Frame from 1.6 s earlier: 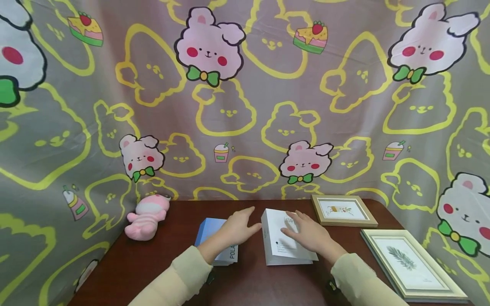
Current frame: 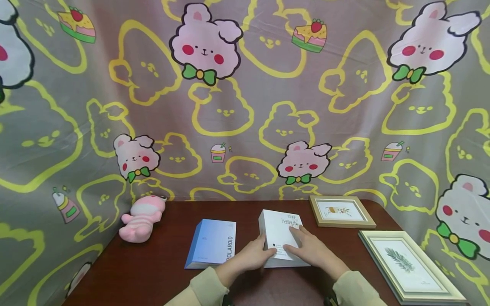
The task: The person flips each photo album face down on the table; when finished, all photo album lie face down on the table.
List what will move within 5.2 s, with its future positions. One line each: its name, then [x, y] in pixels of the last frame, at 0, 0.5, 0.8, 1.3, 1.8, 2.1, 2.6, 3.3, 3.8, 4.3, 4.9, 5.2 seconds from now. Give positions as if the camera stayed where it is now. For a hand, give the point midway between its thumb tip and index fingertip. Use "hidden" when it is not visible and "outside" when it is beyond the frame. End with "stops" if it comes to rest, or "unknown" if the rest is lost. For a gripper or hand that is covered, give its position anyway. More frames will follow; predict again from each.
left hand: [274, 240] [275, 239] [275, 239] [273, 237] [267, 231] [262, 225] [260, 221] [261, 219] [262, 217] [263, 214] [267, 228] [267, 229]
right hand: [287, 238] [287, 238] [286, 238] [287, 237] [286, 235] [280, 231] [267, 232] [267, 231] [268, 227] [271, 224] [280, 219] [280, 218]

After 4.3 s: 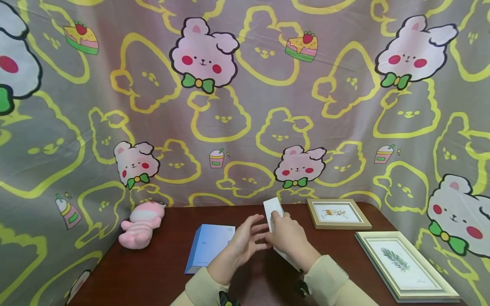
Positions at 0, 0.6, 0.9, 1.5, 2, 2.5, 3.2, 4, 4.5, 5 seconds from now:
white photo album: [282, 232] [285, 233] [284, 233] [290, 233] [295, 234] [293, 237] [288, 241] stops
left hand: [261, 217] [266, 231] [266, 232] [266, 231] [266, 230] [261, 230] [254, 228] [255, 226] [255, 226] [260, 232]
right hand: [269, 227] [278, 221] [278, 220] [288, 215] [314, 206] [318, 211] [311, 224] [309, 228] [310, 230] unknown

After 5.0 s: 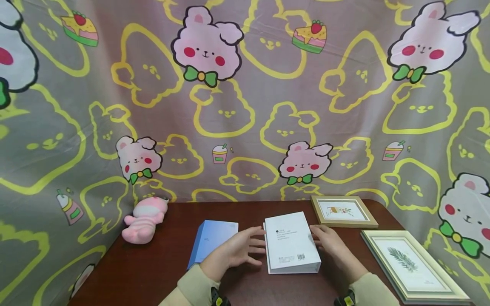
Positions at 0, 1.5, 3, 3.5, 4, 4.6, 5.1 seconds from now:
left hand: [263, 230] [203, 232] [195, 228] [190, 225] [191, 221] [195, 217] [193, 213]

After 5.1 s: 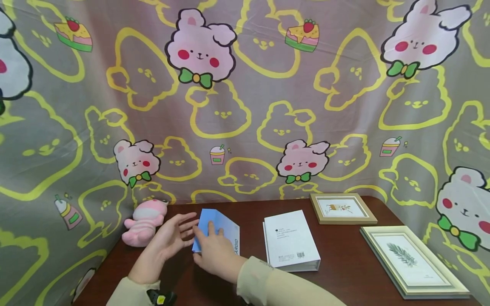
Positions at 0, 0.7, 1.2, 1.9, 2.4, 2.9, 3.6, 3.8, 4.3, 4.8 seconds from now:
left hand: [192, 214] [192, 210] [195, 212] [193, 222] [194, 221] [197, 221] [197, 222] [198, 222] [192, 224] [188, 225]
right hand: [192, 242] [192, 240] [193, 238] [193, 236] [196, 232] [214, 217] [235, 215] [241, 216] [247, 220] [245, 226]

